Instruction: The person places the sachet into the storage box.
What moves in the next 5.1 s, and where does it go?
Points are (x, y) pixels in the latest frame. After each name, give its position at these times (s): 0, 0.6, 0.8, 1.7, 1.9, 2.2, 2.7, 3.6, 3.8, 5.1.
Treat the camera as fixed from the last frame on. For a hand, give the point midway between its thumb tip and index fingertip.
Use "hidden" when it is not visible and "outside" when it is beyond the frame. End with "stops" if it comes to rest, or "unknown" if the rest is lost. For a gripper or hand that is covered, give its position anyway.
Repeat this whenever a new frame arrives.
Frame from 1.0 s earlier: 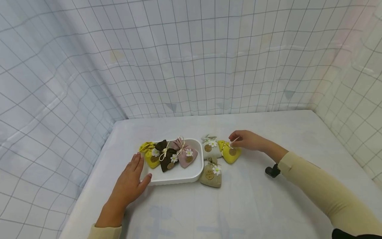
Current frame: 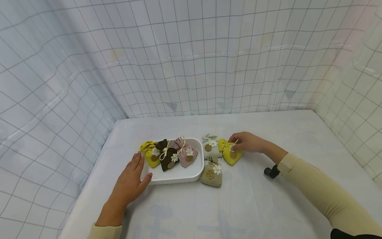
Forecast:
yellow sachet with white flower: (230, 151) (230, 146) (229, 144) (213, 143) (210, 142) (205, 144) (193, 146) (170, 153) (166, 155) (157, 165)
right hand: (223, 146) (223, 140) (222, 138) (206, 138) (202, 138) (197, 139) (186, 141) (163, 147) (159, 149) (150, 160)

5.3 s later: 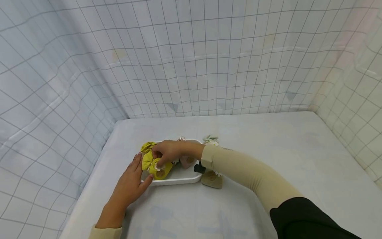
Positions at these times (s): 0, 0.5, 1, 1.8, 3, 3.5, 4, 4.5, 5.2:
tan sachet with white flower: (212, 179) (212, 179) (212, 179) (212, 179) (212, 179) (212, 179) (212, 175) (214, 171) (216, 154)
right hand: (152, 163) (153, 163) (164, 150) (199, 148) (212, 166) (212, 171) (210, 171) (212, 166) (213, 150)

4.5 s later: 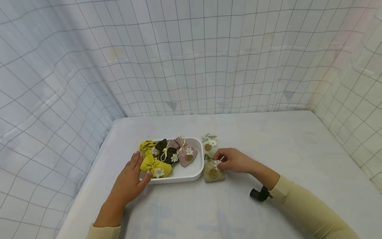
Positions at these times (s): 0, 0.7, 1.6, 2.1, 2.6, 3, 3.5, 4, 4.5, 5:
tan sachet with white flower: (213, 169) (215, 152) (192, 147) (182, 155) (173, 161) (170, 167) (174, 168) stops
right hand: (210, 164) (212, 149) (188, 143) (178, 151) (171, 157) (167, 165) (174, 158) (192, 141) (207, 140) (209, 143)

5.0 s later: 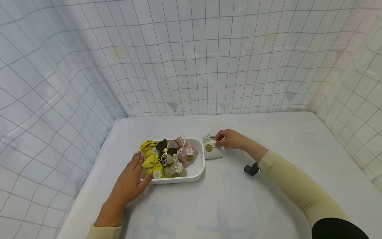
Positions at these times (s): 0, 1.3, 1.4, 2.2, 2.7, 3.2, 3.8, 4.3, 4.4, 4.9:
off-white sachet with white flower: (213, 148) (211, 149) (212, 149) (210, 142) (210, 139) (205, 138) (193, 145) (186, 157) (185, 158) (184, 160)
right hand: (210, 143) (206, 144) (206, 144) (207, 139) (208, 136) (202, 134) (191, 140) (183, 151) (183, 152) (182, 155)

